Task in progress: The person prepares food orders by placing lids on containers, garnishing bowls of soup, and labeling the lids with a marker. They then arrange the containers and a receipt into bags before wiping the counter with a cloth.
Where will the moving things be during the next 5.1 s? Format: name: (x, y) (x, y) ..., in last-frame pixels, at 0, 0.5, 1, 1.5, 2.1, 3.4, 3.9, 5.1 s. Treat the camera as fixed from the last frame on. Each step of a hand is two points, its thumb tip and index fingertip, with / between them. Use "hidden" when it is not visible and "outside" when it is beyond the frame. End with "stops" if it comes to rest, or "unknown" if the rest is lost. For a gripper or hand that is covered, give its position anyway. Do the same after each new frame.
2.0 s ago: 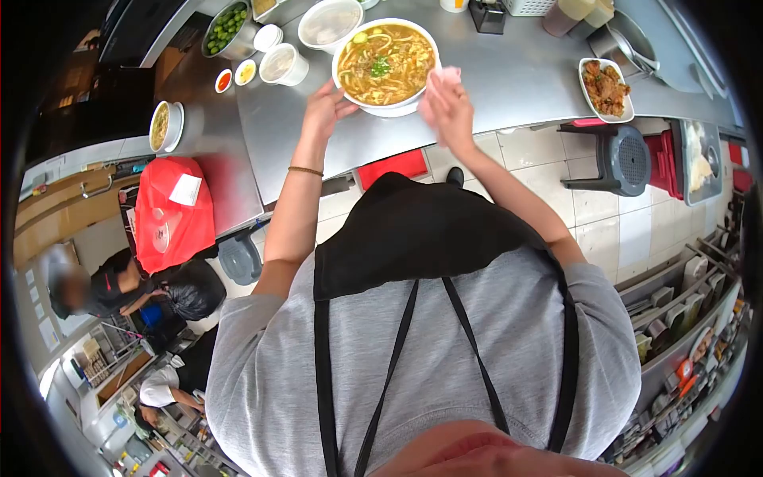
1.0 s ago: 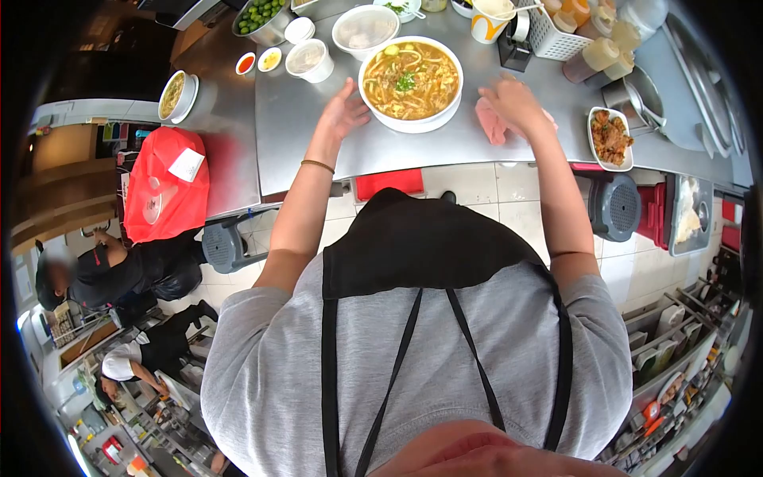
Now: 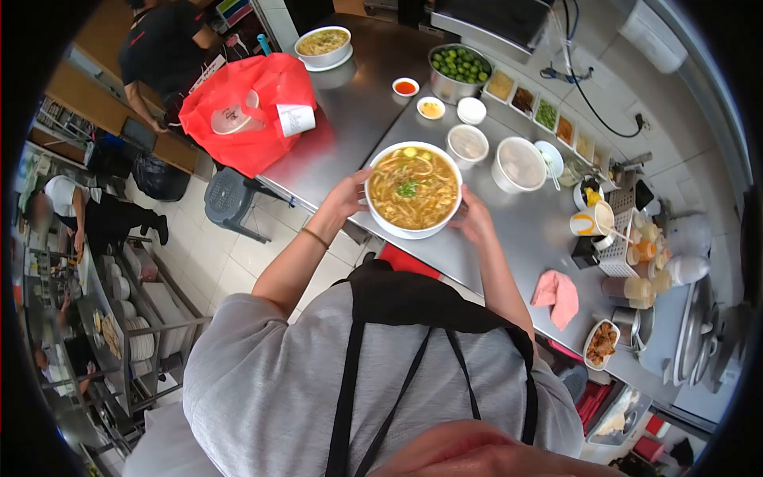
large white bowl of noodle soup on a saucer: (412, 188) (345, 124) (354, 83) (365, 62) stops
pink cloth: (556, 297) (556, 297) (556, 297) (556, 297) (514, 253) (609, 371) (532, 301) (408, 209)
white dish of fried chicken: (602, 343) (602, 343) (602, 343) (602, 343) (602, 343) (599, 355) (555, 269) (353, 111)
left hand: (370, 167)/(378, 171) (306, 127)/(317, 130) (325, 92)/(335, 94) (343, 62)/(360, 61) (487, 169)/(488, 166) (587, 331)/(590, 329) (535, 263)/(541, 252) (358, 141)/(355, 135)
right hand: (466, 183)/(453, 186) (376, 97)/(372, 107) (395, 93)/(398, 90) (549, 253)/(560, 248) (500, 265)/(512, 253) (613, 374)/(614, 357) (554, 297)/(544, 285) (395, 218)/(391, 202)

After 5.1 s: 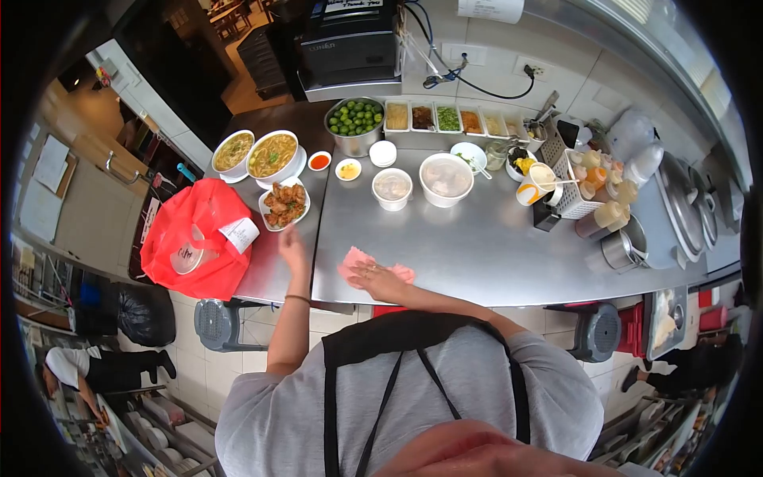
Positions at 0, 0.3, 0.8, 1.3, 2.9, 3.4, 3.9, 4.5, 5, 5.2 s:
pink cloth: (371, 268) (427, 252) (513, 247) (514, 248) (532, 266) (558, 246) (405, 246) (498, 252) stops
left hand: (300, 231)/(296, 227) (419, 228)/(414, 202) (444, 6)/(449, 6) outside (436, 34)/(454, 35) (409, 122)/(414, 114) (351, 266)/(355, 260) (407, 212)/(410, 210) (435, 219)/(434, 217) (428, 218)/(428, 217)
right hand: (363, 281)/(353, 271) (434, 235)/(425, 235) (498, 252)/(508, 236) (500, 252)/(509, 237) (534, 277)/(537, 262) (537, 252)/(556, 238) (404, 273)/(398, 251) (509, 232)/(514, 229) (566, 129)/(566, 122) (553, 109)/(552, 102)

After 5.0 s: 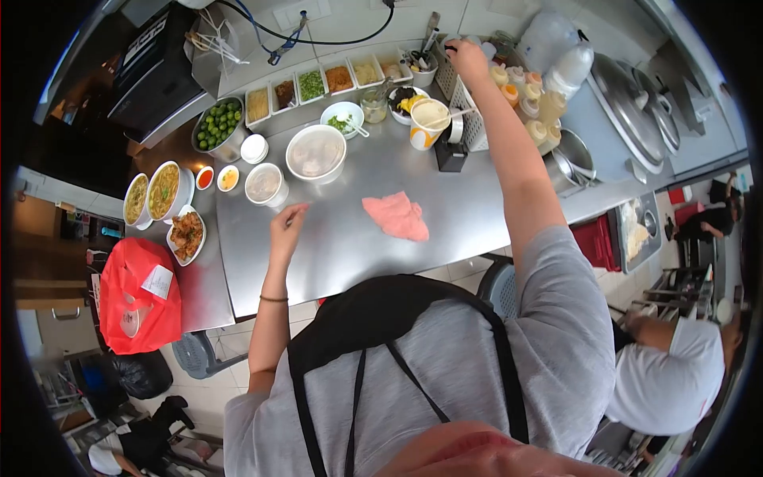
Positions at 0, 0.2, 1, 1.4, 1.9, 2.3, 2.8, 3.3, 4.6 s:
large white lidded takeout tub: (316, 153) (316, 153) (316, 153) (316, 153) (315, 155) (326, 198) stops
white and black marker: hidden hidden (398, 114) (377, 152) (421, 132) (342, 187) (345, 188) (350, 186) (371, 180)
black marker cap: hidden hidden (374, 147) (350, 190) (311, 181) (309, 227) stops
left hand: (302, 211)/(305, 206) (293, 213)/(296, 210) (391, 152)/(384, 138) (358, 202)/(350, 195) (305, 187)/(307, 183) (323, 231)/(311, 219) stops
right hand: (449, 51)/(449, 42) (436, 32)/(434, 25) (401, 84)/(387, 94) (420, 89)/(399, 130) (454, 114)/(407, 117) (325, 191)/(326, 188) (325, 197)/(331, 196) (334, 194)/(339, 195) (353, 189)/(357, 191)

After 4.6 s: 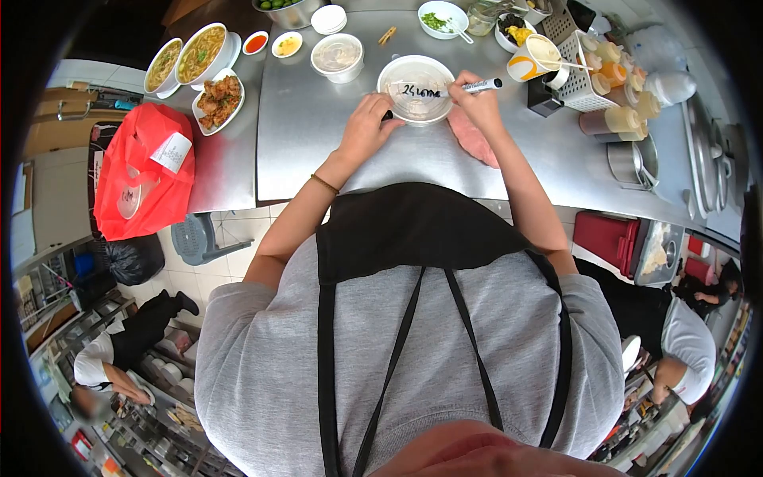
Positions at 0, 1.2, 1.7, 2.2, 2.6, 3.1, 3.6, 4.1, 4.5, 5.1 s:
large white lidded takeout tub: (416, 89) (456, 64) stops
small white lidded takeout tub: (337, 56) (363, 99) (365, 99) (366, 100) (367, 101) (367, 101) (405, 94) stops
white and black marker: (475, 87) (386, 94) (396, 90) (405, 88) (410, 87) (421, 85) (475, 59) (502, 72) (533, 67) hidden
black marker cap: (387, 114) (335, 92) (335, 92) (336, 91) (335, 92) (334, 91) (371, 73) (456, 74) hidden hidden
left hand: (402, 123)/(393, 105) (344, 91)/(334, 91) (345, 90)/(336, 92) (345, 91)/(335, 92) (345, 90)/(336, 91) (346, 90)/(336, 91) (383, 73)/(374, 68) (471, 80)/(464, 58) (501, 92)/(508, 73) (304, 128)/(298, 123)
right hand: (451, 88)/(454, 92) (363, 99)/(372, 98) (372, 96)/(381, 96) (382, 94)/(391, 95) (386, 93)/(396, 94) (394, 92)/(402, 92) (438, 48)/(447, 60) (474, 65)/(485, 79) (505, 61)/(514, 69) outside

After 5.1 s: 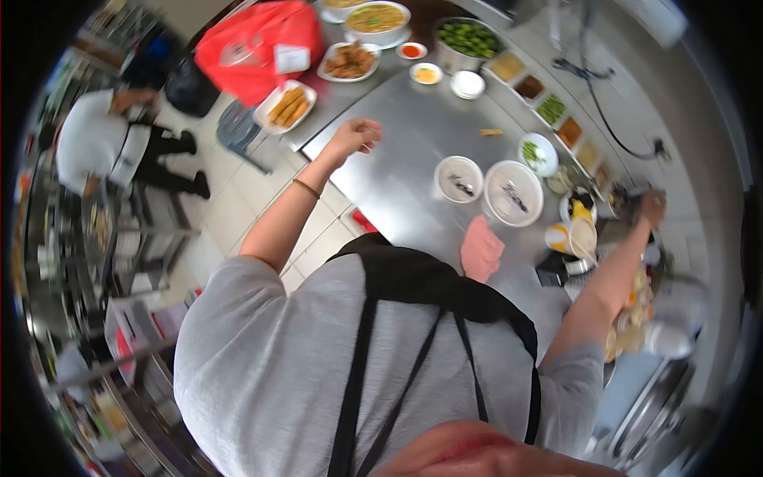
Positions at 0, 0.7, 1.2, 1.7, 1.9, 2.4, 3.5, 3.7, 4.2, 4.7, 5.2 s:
white dish of fried chicken: (349, 62) (349, 62) (349, 62) (349, 62) (349, 62) (349, 62) outside outside (412, 1) stops
white dish of spring rolls: (287, 106) (306, 92) (391, 1) (437, 12) (437, 17) stops
large white lidded takeout tub: (513, 193) (513, 193) (513, 193) (513, 193) (513, 193) (513, 193) (513, 193) (513, 193) (513, 193) (517, 196) (494, 150)
left hand: (376, 136)/(377, 129) (291, 115)/(299, 109) (378, 16)/(386, 13) (438, 19)/(431, 21) (439, 30)/(436, 30) (330, 88)/(327, 96) outside outside outside outside (233, 30)/(231, 15)
right hand: (648, 185)/(659, 192) (642, 202)/(643, 201) (575, 199)/(580, 202) (545, 258)/(549, 265) (536, 226)/(541, 229) (494, 124)/(501, 124) (516, 173)/(523, 175) (537, 201)/(542, 205) (537, 249)/(536, 257) (518, 226)/(530, 224) (504, 193)/(526, 185)

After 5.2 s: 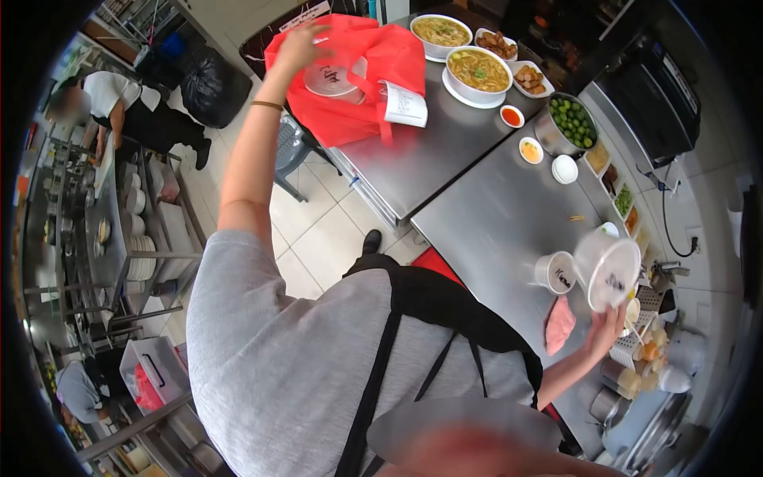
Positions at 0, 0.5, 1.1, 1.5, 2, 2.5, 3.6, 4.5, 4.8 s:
large white lidded takeout tub: (609, 271) (328, 60) (387, 33) stops
small white lidded takeout tub: (557, 272) (557, 272) (557, 272) (557, 272) (557, 272) (557, 272) (593, 182) (338, 21) (343, 15)
red tote bag: (348, 79) (352, 76) (341, 71) (339, 72) (339, 72) (339, 72) (368, 79) (342, 71) (344, 75)
white paper receipt: (405, 105) (405, 105) (405, 105) (386, 105) (384, 109) (386, 114) (391, 99) stops
left hand: (330, 48)/(329, 26) (358, 13)/(352, 10) (351, 6)/(349, 5) (372, 112)/(371, 104) (364, 122)/(358, 111) (371, 113)/(379, 113) (306, 24)/(308, 23) (310, 29)/(307, 28) (300, 70)/(293, 72)
right hand: (608, 304)/(619, 293) (364, 67)/(358, 63) (404, 36)/(408, 41) (396, 105)/(415, 91) (394, 116)/(407, 104) (396, 124)/(408, 111) (598, 202)/(611, 200) (343, 13)/(348, 11) (332, 43)/(335, 42)

